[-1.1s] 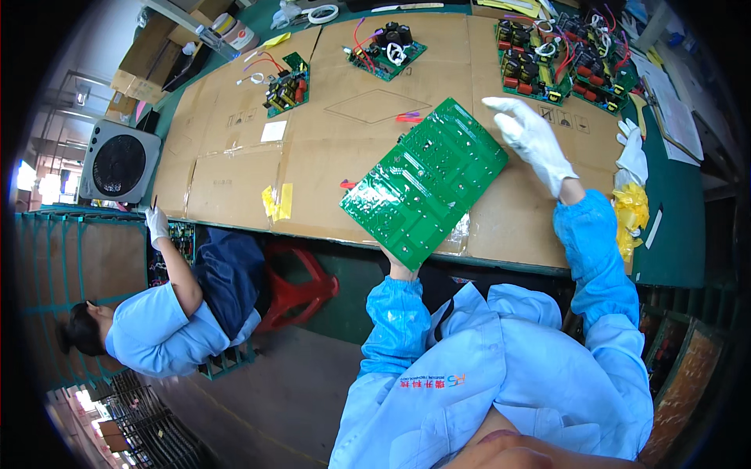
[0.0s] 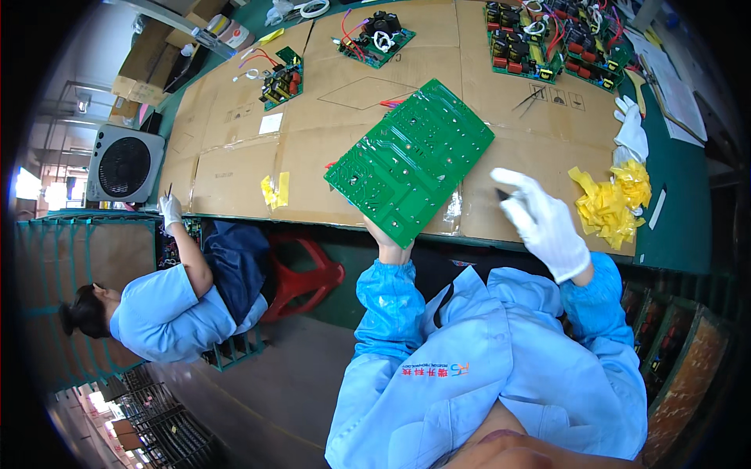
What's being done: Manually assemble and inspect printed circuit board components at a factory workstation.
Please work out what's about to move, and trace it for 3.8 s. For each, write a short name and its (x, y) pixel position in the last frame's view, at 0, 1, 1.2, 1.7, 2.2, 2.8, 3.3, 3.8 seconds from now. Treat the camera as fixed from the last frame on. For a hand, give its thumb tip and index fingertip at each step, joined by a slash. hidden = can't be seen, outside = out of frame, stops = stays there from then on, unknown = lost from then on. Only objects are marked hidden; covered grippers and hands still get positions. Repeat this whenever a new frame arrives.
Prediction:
small dark hand tool: (502, 193) hidden hidden (444, 190) (446, 188) (448, 186) hidden hidden
left hand: (364, 196)/(379, 174) (366, 204)/(380, 180) (366, 206)/(379, 181) (365, 212)/(381, 189) (365, 214)/(382, 189) (365, 208)/(379, 183) (366, 208)/(381, 187) (369, 209)/(384, 186)
right hand: (511, 204)/(506, 174) (455, 191)/(439, 175) (462, 164)/(444, 149) (451, 199)/(435, 177) (451, 187)/(437, 175) (457, 195)/(437, 176) (463, 181)/(425, 165) (599, 186)/(598, 164)

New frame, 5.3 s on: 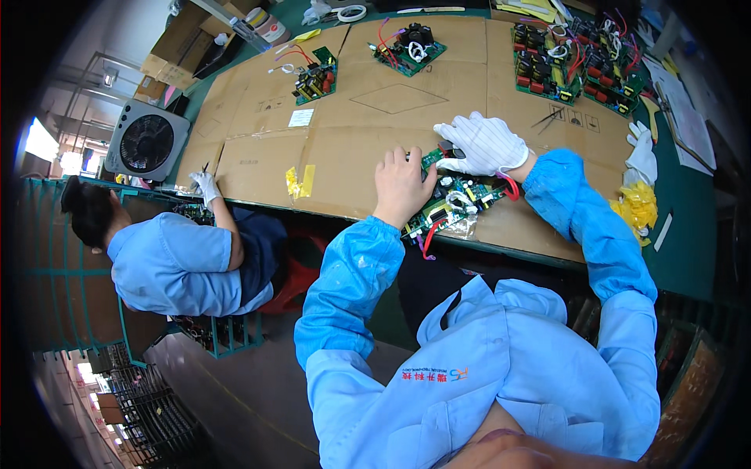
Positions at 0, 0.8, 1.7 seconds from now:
green circuit board with red wires: (425, 211) (425, 215) (425, 184)
green circuit board with red wires: (481, 184) (491, 184) (493, 122)
left hand: (432, 167)/(416, 159) (427, 171)/(424, 166) (396, 151)/(395, 150)
right hand: (444, 164)/(445, 129) (455, 153)/(467, 135) (466, 79)/(474, 80)

